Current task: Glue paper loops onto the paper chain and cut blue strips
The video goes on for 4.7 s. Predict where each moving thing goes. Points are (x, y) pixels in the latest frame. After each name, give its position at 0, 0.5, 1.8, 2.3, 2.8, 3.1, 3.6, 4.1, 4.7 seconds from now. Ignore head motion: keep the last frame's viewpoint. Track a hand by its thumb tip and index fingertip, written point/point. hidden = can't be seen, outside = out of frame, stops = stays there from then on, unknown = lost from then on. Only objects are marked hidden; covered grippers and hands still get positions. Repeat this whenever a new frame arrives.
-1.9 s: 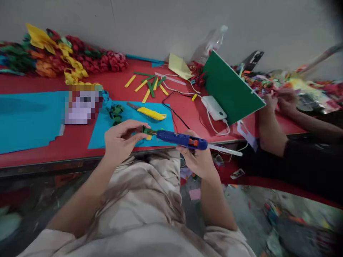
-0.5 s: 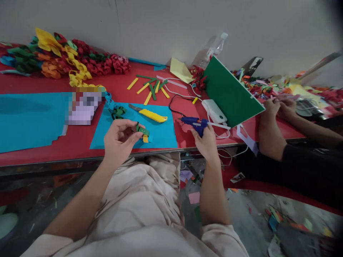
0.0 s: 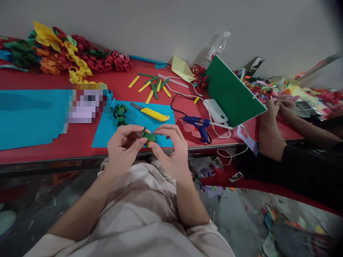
multicolored paper chain: (120, 114) (119, 114) (127, 115) (120, 116) (116, 116) (115, 114) (125, 117) (124, 113) (115, 109)
left hand: (147, 138)/(142, 131) (146, 139)/(148, 134) (155, 144)/(152, 134) (156, 147)/(163, 138) (155, 147)/(159, 138) (146, 139)/(149, 130) (106, 103)/(84, 94) (155, 151)/(162, 137) (142, 139)/(142, 123)
right hand: (150, 142)/(153, 134) (152, 139)/(153, 136) (159, 140)/(160, 143) (155, 143)/(160, 151) (152, 142)/(158, 151) (155, 142)/(162, 150) (164, 141)/(168, 150) (156, 140)/(163, 149) (153, 142)/(160, 149)

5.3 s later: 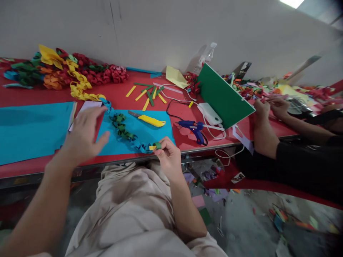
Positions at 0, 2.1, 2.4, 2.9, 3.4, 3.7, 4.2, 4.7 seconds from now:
multicolored paper chain: (119, 123) (111, 120) stops
yellow paper strip: (146, 104) (132, 105) (123, 123) (147, 163) (151, 156) (146, 156) (154, 173) (158, 169)
left hand: (111, 133)/(110, 109) (155, 143)/(157, 133) (125, 132)/(127, 121) (145, 182)/(160, 179) (138, 171)/(151, 162) (142, 156)/(151, 151) (153, 173)/(157, 187) (158, 171)/(167, 177)
right hand: (155, 148)/(160, 155) (140, 105)/(140, 105) (138, 126)/(137, 126) (149, 142)/(147, 141) (160, 149)/(158, 154) (151, 165)/(152, 163) (165, 164)/(158, 170) (157, 179)/(157, 173)

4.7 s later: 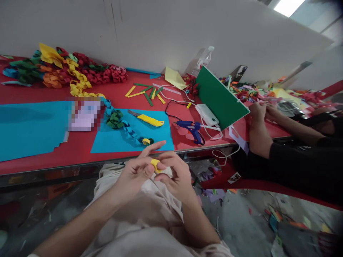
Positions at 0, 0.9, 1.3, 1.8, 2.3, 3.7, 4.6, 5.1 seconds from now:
multicolored paper chain: (115, 119) (114, 119) (108, 119) (105, 119) (108, 119) (110, 119) stops
yellow paper strip: (156, 166) (159, 145) (155, 146) (141, 131) (138, 136) (144, 135) (144, 137) (133, 136)
left hand: (156, 168)/(165, 173) (149, 145)/(156, 139) (148, 145)/(153, 142) (138, 134)/(141, 129) (135, 135)/(137, 123) (140, 137)/(148, 130) (144, 139)/(146, 134) (130, 135)/(129, 129)
right hand: (155, 176)/(155, 169) (164, 148)/(163, 156) (158, 146)/(161, 151) (141, 141)/(145, 133) (152, 139)/(149, 136) (153, 137)/(144, 135) (148, 142)/(145, 141) (188, 133)/(198, 131)

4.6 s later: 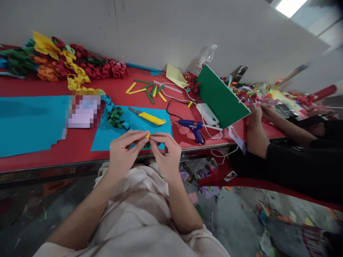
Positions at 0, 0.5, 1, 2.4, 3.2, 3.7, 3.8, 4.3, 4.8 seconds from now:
blue hot glue gun: (192, 126) (193, 127) (191, 145) (178, 148) (178, 148) (178, 148) (179, 148) (199, 137) (193, 130)
yellow paper strip: (148, 136) (136, 135) (144, 138) (144, 141) (144, 140) (145, 141) (145, 142) (142, 137) (142, 141)
left hand: (148, 138)/(150, 132) (133, 134)/(132, 128) (140, 141)/(137, 127) (142, 142)/(141, 127) (142, 142)/(142, 128) (142, 142)/(145, 128) (142, 142)/(145, 128) (140, 140)/(136, 131) (140, 144)/(140, 137)
right hand: (152, 140)/(148, 140) (190, 132)/(200, 130) (182, 150)/(181, 145) (174, 154)/(174, 152) (174, 154)/(174, 153) (174, 154)/(176, 153) (175, 154)/(176, 153) (192, 142)/(191, 141) (202, 143)/(202, 146)

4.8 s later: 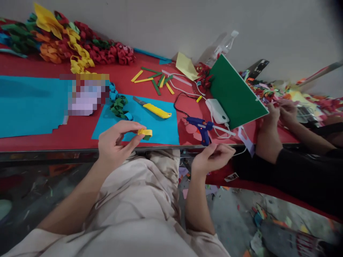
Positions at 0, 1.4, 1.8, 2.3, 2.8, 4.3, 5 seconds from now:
multicolored paper chain: (118, 106) (121, 107) (121, 105) (115, 104) (119, 103) (108, 101) (125, 90)
yellow paper strip: (145, 133) (149, 135) (152, 133) (152, 136) (156, 137) (148, 137) (157, 117)
left hand: (143, 136)/(143, 128) (145, 135)/(143, 132) (150, 139)/(143, 131) (141, 137)/(139, 119) (106, 94)/(81, 80) (141, 138)/(148, 133) (149, 129)/(151, 117)
right hand: (211, 140)/(210, 144) (153, 135)/(151, 131) (153, 137)/(153, 138) (151, 138)/(152, 141) (153, 138)/(155, 143) (140, 141)/(145, 142) (155, 120)/(155, 130)

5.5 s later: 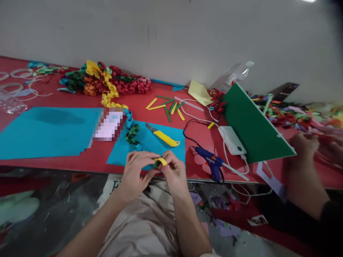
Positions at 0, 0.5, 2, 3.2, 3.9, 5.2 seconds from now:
yellow paper strip: (162, 161) (149, 163) (163, 155) (163, 155) (163, 155) (162, 147)
green paper strip: (168, 114) (168, 114) (153, 168) (154, 166) (154, 202) (174, 165)
left hand: (159, 167)/(158, 162) (149, 167)/(146, 169) (145, 214)/(155, 218) (149, 175)/(160, 170) (153, 227)/(148, 235) (163, 151)/(162, 148)
right hand: (162, 166)/(161, 171) (161, 171)/(150, 168) (151, 169)/(155, 156) (149, 200)/(152, 198) (158, 213)/(153, 218) (187, 174)/(184, 168)

